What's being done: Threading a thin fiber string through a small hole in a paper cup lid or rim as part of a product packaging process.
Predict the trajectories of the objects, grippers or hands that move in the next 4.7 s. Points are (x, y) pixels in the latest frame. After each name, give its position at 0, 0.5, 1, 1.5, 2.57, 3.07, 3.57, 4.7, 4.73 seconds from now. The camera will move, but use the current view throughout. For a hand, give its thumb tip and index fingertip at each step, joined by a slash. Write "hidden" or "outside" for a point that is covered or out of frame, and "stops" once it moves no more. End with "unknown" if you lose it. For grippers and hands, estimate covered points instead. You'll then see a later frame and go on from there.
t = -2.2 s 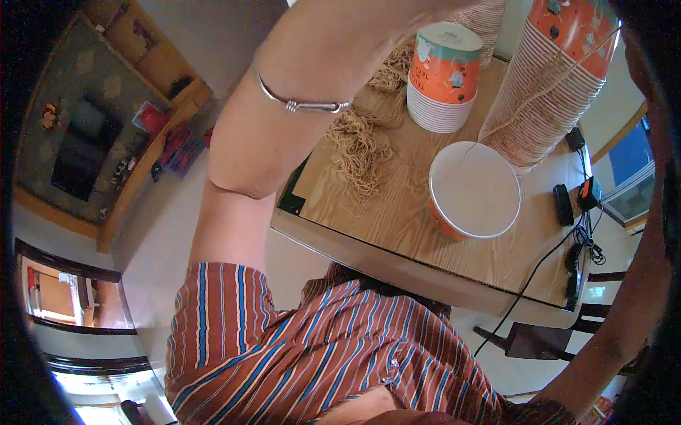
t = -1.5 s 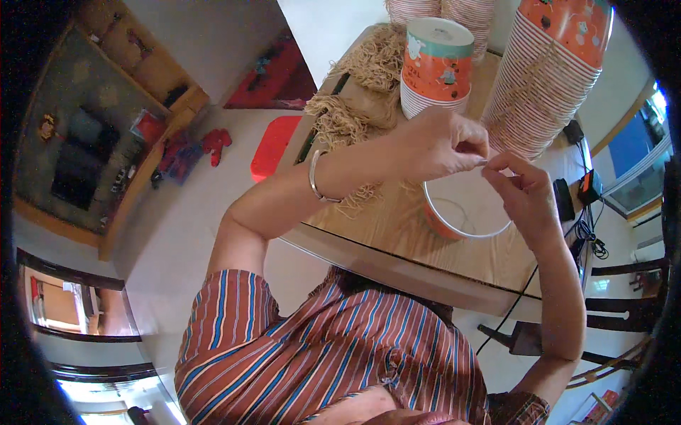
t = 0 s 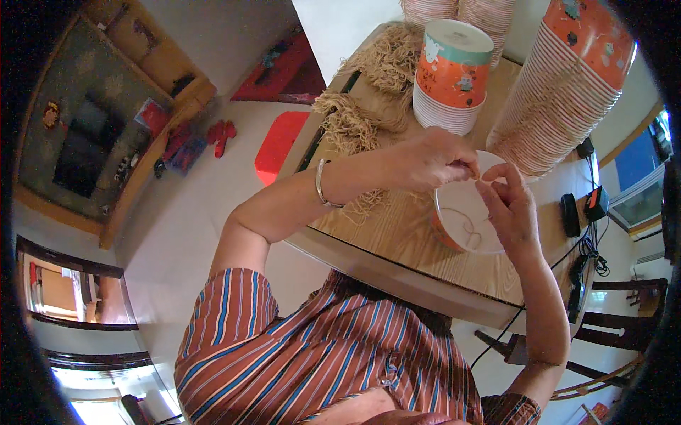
orange paper cup with white inside: (471, 207) (471, 207) (471, 207) (471, 207) (491, 245) stops
thin tan fiber string: (476, 197) (468, 203) (472, 217) (469, 214) (469, 228) (470, 225) (468, 220) stops
left hand: (466, 179)/(471, 174) (462, 183)/(468, 174) (457, 180)/(459, 172) (430, 177)/(448, 157) (442, 240)/(457, 208) (443, 226)/(459, 204) (448, 220)/(461, 202) (452, 219)/(456, 208) (453, 218)/(457, 208)
right hand: (484, 182)/(484, 187) (476, 184)/(476, 184) (475, 179)/(476, 179) (469, 184)/(463, 190) (475, 220)/(474, 228) (475, 219)/(474, 225) (473, 215)/(471, 221) stops

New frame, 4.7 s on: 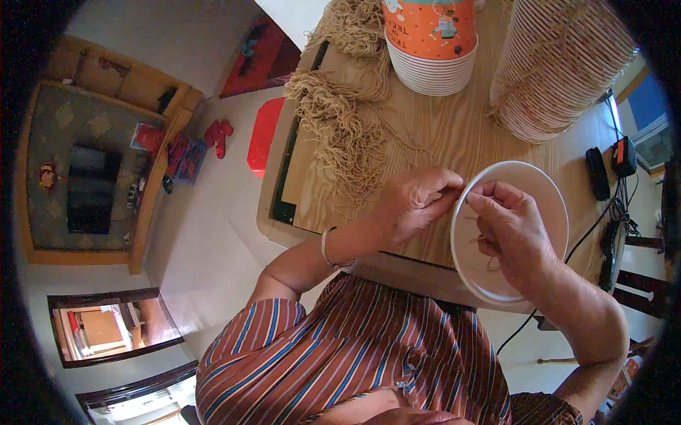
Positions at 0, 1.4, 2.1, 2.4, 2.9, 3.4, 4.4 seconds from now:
orange paper cup with white inside: (509, 231) (509, 225) (503, 226) (502, 223) (501, 218) (505, 219) (513, 215)
thin tan fiber string: (469, 200) (465, 203) (466, 193) (475, 191) (485, 176) (491, 171) (493, 216)
left hand: (455, 199)/(459, 187) (442, 179)/(449, 177) (458, 167)/(464, 164) (487, 166)/(487, 163) (504, 175)/(504, 170) (508, 180)/(512, 171) (475, 236)/(480, 229)
right hand: (474, 194)/(472, 204) (470, 202)/(465, 207) (462, 196)/(460, 203) (461, 195)/(459, 203) (485, 208)/(478, 174) (485, 200)/(482, 174) (490, 188)/(487, 209)

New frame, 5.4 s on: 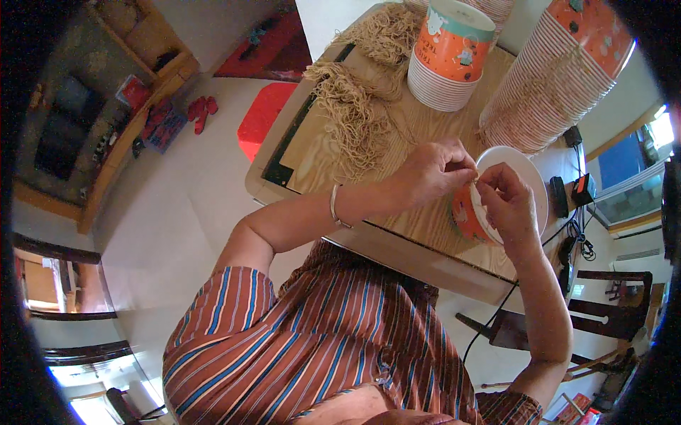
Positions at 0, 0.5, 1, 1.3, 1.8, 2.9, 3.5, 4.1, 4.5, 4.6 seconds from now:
thin tan fiber string: (477, 180) (478, 176) (477, 176) (479, 185) (481, 185) (477, 184) (476, 190) (471, 195) stops
left hand: (472, 178)/(470, 173) (473, 181)/(474, 177) (473, 179)/(476, 181) (471, 185)/(474, 180) (473, 185)/(474, 181) (471, 179)/(474, 180) (467, 194)/(472, 186) (461, 193)/(460, 187) (458, 194)/(455, 190) (457, 195)/(453, 190)
right hand: (479, 185)/(481, 185) (483, 183)/(486, 181) (481, 182)/(484, 180) (481, 180)/(483, 183) (488, 181)/(483, 186) (481, 182)/(483, 182) (483, 184)/(485, 186) (481, 195)/(484, 197) (486, 195)/(489, 199) (488, 193)/(489, 196)

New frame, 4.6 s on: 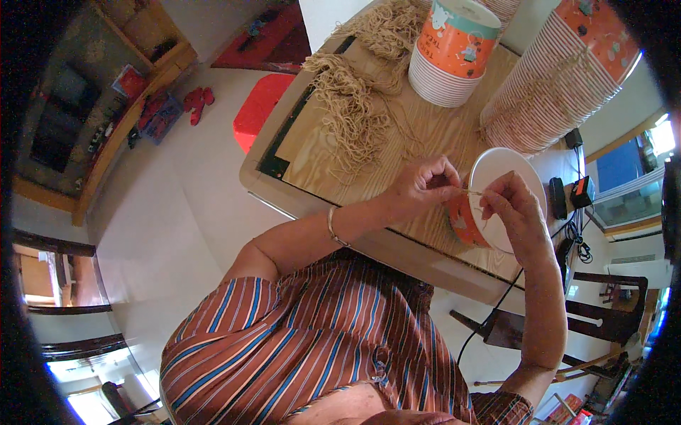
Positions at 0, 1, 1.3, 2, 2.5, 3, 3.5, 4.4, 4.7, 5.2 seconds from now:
orange paper cup with white inside: (498, 200) (495, 195) (495, 198) (496, 196) (495, 197) (497, 197) (495, 200) (482, 197) stops
thin tan fiber string: (473, 193) (475, 184) (485, 184) (478, 184) (476, 188) (483, 188) (491, 196) (517, 203) (527, 174) (524, 188)
left hand: (458, 194)/(455, 189) (460, 185)/(464, 172) (475, 191)/(476, 178) (469, 189)/(467, 179) (470, 192)/(469, 177) (472, 190)/(471, 180) (470, 200)/(469, 190) (503, 196)/(508, 191) (475, 103)/(485, 94) (486, 139)/(494, 132)
right hand: (490, 194)/(492, 197) (488, 186)/(494, 182) (488, 184)/(492, 181) (489, 182)/(494, 179) (485, 185)/(490, 184) (491, 191)/(496, 186) (516, 195)/(521, 195) (552, 176)/(537, 191) (574, 206)/(563, 234) (568, 222)/(572, 211)

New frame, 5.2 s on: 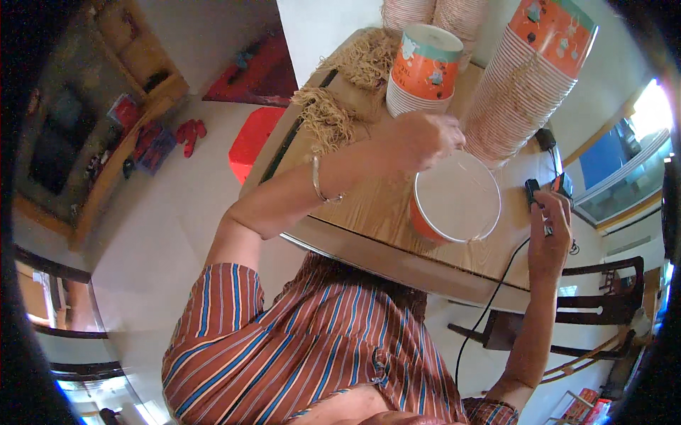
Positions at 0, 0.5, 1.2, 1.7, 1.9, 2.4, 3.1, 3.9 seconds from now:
orange paper cup with white inside: (454, 199) (454, 199) (454, 199) (454, 199) (454, 199) (454, 199) (454, 199) (461, 214)
thin tan fiber string: (492, 186) (462, 169) (466, 195) (447, 192) (449, 199) (460, 197) (445, 200) (465, 227)
left hand: (452, 149)/(459, 142) (451, 170)/(452, 162) (457, 166)/(453, 159) (444, 173)/(445, 168) (447, 166)/(447, 162) (469, 151)/(442, 169) (448, 169)/(442, 174) (434, 200)/(436, 180)
right hand: (537, 208)/(540, 198) (460, 176)/(460, 161) (474, 178)/(482, 154) (453, 181)/(455, 173) (457, 175)/(459, 179) (464, 177)/(462, 178) (456, 179)/(456, 180) (479, 194)/(479, 194)

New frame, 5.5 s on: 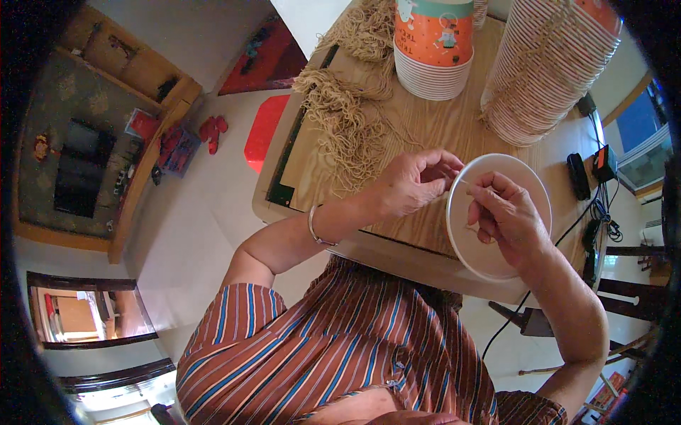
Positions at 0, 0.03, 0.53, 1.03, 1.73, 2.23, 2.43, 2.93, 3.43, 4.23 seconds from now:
left hand: (446, 185)/(461, 170) (446, 186)/(461, 170) (449, 184)/(456, 174) (448, 181)/(451, 176) (450, 185)/(454, 172) (449, 180)/(457, 166) (448, 182)/(456, 168) (448, 177)/(452, 168) (453, 177)/(456, 165) (451, 172)/(462, 161)
right hand: (478, 186)/(473, 190) (478, 186)/(472, 190) (476, 183)/(472, 188) (473, 183)/(468, 191) (468, 181)/(464, 187) (468, 180)/(462, 186) (468, 179)/(462, 185) (468, 177)/(462, 184) stops

